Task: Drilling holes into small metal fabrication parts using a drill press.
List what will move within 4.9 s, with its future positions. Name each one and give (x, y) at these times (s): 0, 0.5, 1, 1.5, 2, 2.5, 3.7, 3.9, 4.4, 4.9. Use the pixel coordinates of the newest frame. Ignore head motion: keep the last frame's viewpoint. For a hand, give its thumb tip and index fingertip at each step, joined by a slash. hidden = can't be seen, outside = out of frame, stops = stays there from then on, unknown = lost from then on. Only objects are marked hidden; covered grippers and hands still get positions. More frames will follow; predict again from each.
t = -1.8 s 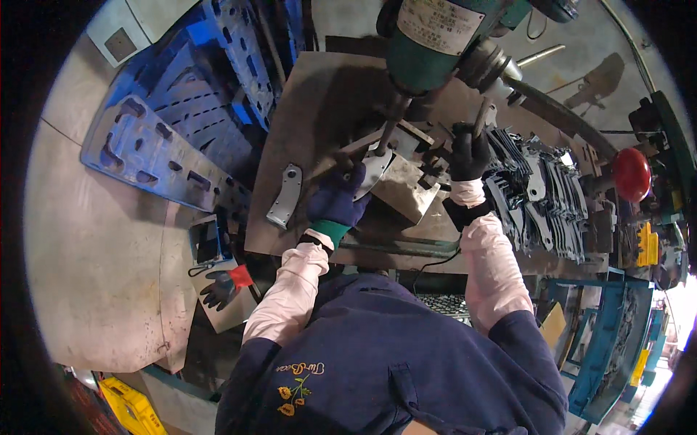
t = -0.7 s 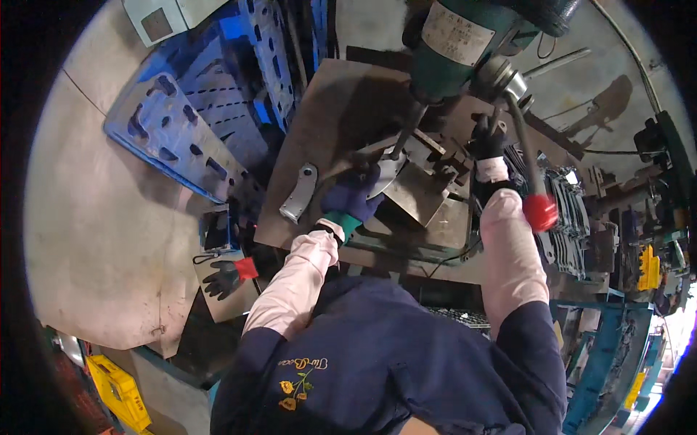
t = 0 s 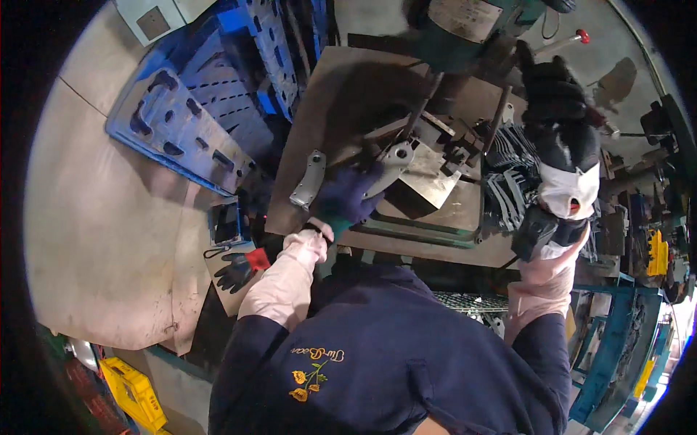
drill press feed handle: (566, 96) (573, 91) (571, 94) (566, 83) (566, 83) (566, 83) (566, 83) (566, 83) (569, 92) (515, 116)
curved metal plate with holes: (390, 167) (313, 174) (317, 173) (314, 172) (311, 179) stops
curved metal plate with holes: hidden hidden hidden hidden hidden hidden (421, 207) (400, 173) (398, 155) (398, 155)
left hand: (378, 199)/(378, 167) (317, 201)/(304, 175) (328, 195)/(306, 175) (321, 198)/(304, 176) (368, 222)/(357, 197) (371, 228)/(370, 206) (407, 235)/(410, 196) (395, 205)/(383, 171) (394, 182)/(386, 152) (394, 184)/(386, 151)
right hand: (568, 88)/(535, 61) (568, 73)/(535, 51) (579, 73)/(553, 65) (530, 178)/(536, 169) (518, 211)/(524, 212) (515, 227)/(523, 221) (491, 164)/(477, 165) (575, 118)/(527, 115) (582, 74)/(551, 74) (508, 137)/(482, 118)

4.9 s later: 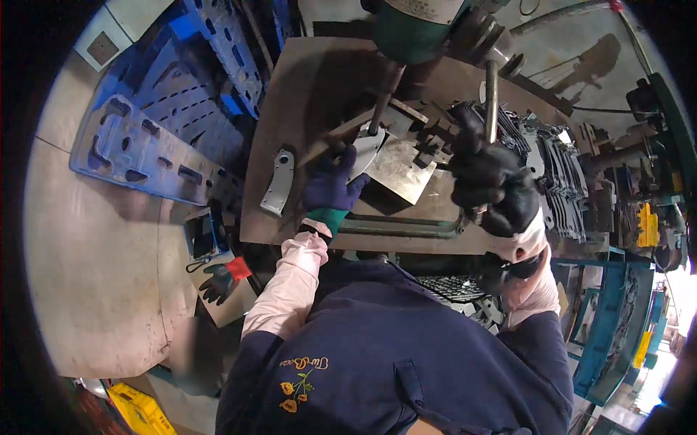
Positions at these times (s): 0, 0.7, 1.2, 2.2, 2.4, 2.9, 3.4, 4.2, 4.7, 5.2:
drill press feed handle: (491, 109) (473, 100) (476, 95) (489, 70) (482, 81) (488, 98) (561, 81) (578, 89) (559, 76) (559, 76)
curved metal plate with holes: (366, 150) (365, 151) (364, 150) (365, 152) (364, 151) (364, 154) (323, 192) (284, 175) (278, 181) (278, 181)
left hand: (364, 181)/(353, 148) (363, 181)/(354, 147) (363, 181)/(352, 147) (366, 179)/(354, 147) (366, 178)/(353, 149) (362, 180)/(351, 145) (321, 221)/(307, 190) (294, 203)/(275, 176) (247, 213)/(235, 204) (297, 206)/(282, 184)
right hand: (483, 137)/(451, 115) (451, 120)/(441, 119) (457, 114)/(447, 105) (487, 74)/(485, 69) (463, 89)/(457, 85) (463, 121)/(434, 123) (569, 57)/(507, 25) (577, 59)/(516, 35) (480, 207)/(491, 192) (503, 198)/(505, 187)

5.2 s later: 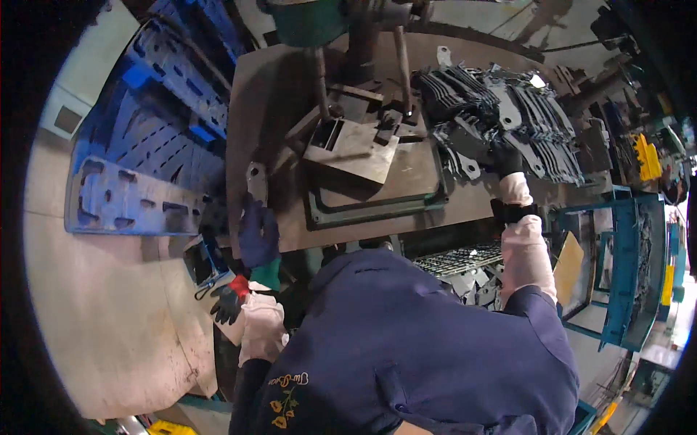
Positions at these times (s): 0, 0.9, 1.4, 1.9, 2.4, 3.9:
drill press feed handle: outside outside outside (397, 56) (406, 60) (437, 33)
curved metal plate with holes: (470, 146) (323, 160) (314, 146) stops
left hand: (273, 212)/(256, 196) (331, 193)/(313, 165) (329, 171)/(309, 145) (330, 171)/(313, 143) stops
right hand: (484, 157)/(484, 146) (498, 23)/(427, 32) outside (409, 89)/(365, 84) (378, 102)/(377, 100) (423, 33)/(424, 31)

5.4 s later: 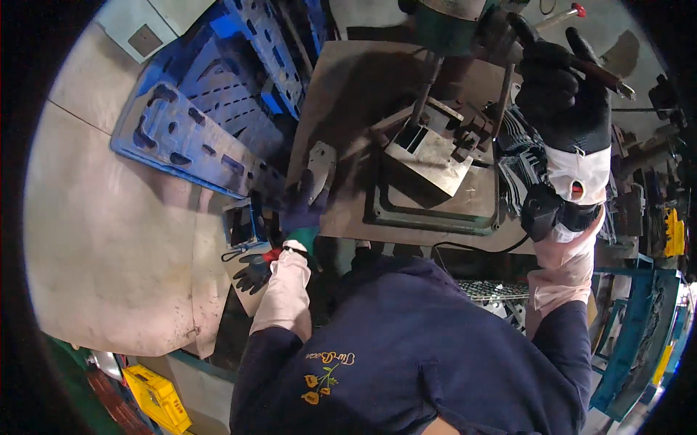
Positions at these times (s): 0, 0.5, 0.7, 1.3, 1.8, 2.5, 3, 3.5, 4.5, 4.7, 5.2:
drill press feed handle: (577, 64) (574, 64) (574, 64) (574, 64) (574, 64) (574, 64) (578, 69) (511, 87) (503, 86) stops
curved metal plate with holes: hidden hidden hidden (518, 184) (489, 189) (408, 153) (405, 145) stops
left hand: (327, 198)/(312, 175) (334, 194)/(315, 172) (330, 194)/(309, 173) (335, 186)/(307, 163) (447, 218)/(446, 167) (406, 178)/(400, 148) (402, 173)/(395, 144) stops
right hand: (565, 34)/(527, 28) (570, 108)/(539, 98) (555, 161)/(549, 156) (513, 207)/(514, 207) (531, 188)/(525, 184) (589, 70)/(548, 59) (575, 63)/(544, 43) (514, 103)/(499, 103) (487, 105)/(478, 105) (487, 102)/(482, 99) (488, 96)/(484, 90)

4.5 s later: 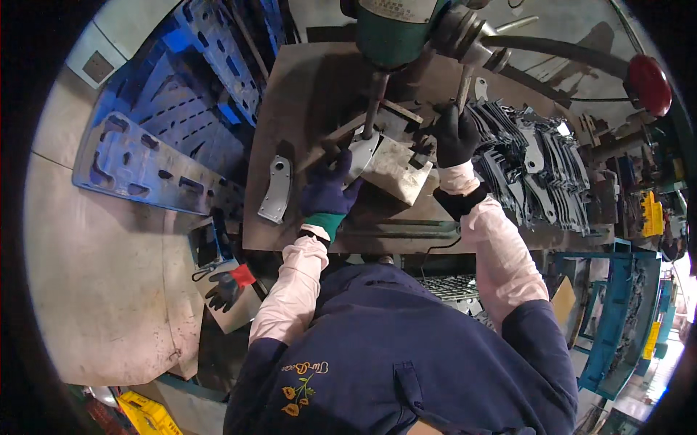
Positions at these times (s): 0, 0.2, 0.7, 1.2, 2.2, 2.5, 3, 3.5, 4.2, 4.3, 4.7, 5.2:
drill press feed handle: (465, 89) (468, 84) (467, 82) (486, 67) (529, 67) (552, 74) (542, 65) (516, 44) stops
curved metal plate with holes: (362, 156) (362, 156) (360, 157) (360, 156) (360, 156) (306, 189) (280, 183) (280, 181) (279, 185) (275, 190) stops
curved metal plate with holes: hidden hidden hidden hidden hidden hidden hidden hidden (492, 167) (488, 168) (499, 168) (431, 227)
left hand: (359, 182)/(348, 151) (357, 182)/(348, 151) (357, 183)/(349, 154) (358, 182)/(347, 153) (357, 186)/(349, 155) (306, 223)/(291, 197) (294, 211)/(272, 189) (291, 206)/(271, 185) (302, 204)/(278, 179) (321, 214)/(301, 184) (369, 247)/(366, 218) (400, 251)/(411, 207)
right hand: (447, 109)/(437, 109) (449, 105)/(443, 102) (450, 98)/(446, 91) (466, 60)/(473, 51) (528, 55)/(507, 54) (531, 33)/(507, 43) (548, 64)/(501, 67) (515, 192)/(524, 184) (494, 192)/(501, 191) (495, 194)/(499, 194) (517, 176)/(513, 177) (473, 209)/(461, 204)

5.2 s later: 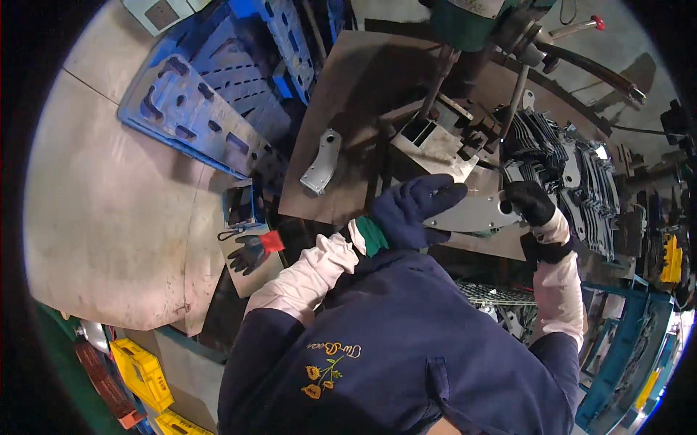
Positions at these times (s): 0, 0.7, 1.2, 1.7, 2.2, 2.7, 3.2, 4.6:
drill press feed handle: (591, 67) (591, 67) (593, 75) (526, 101) (519, 98) stops
curved metal plate with holes: (474, 214) (416, 154) (413, 139) stops
left hand: (441, 233)/(459, 190) (410, 185)/(404, 150) (408, 165)/(405, 135) (409, 164)/(404, 136) (409, 164)/(404, 132) (407, 167)/(403, 138) stops
right hand: (514, 205)/(504, 199) (603, 108)/(551, 99) (606, 67)/(568, 63) (521, 122)/(497, 111) (495, 121)/(487, 123) (502, 113)/(491, 113) (502, 109)/(495, 104) (484, 122)/(473, 114)

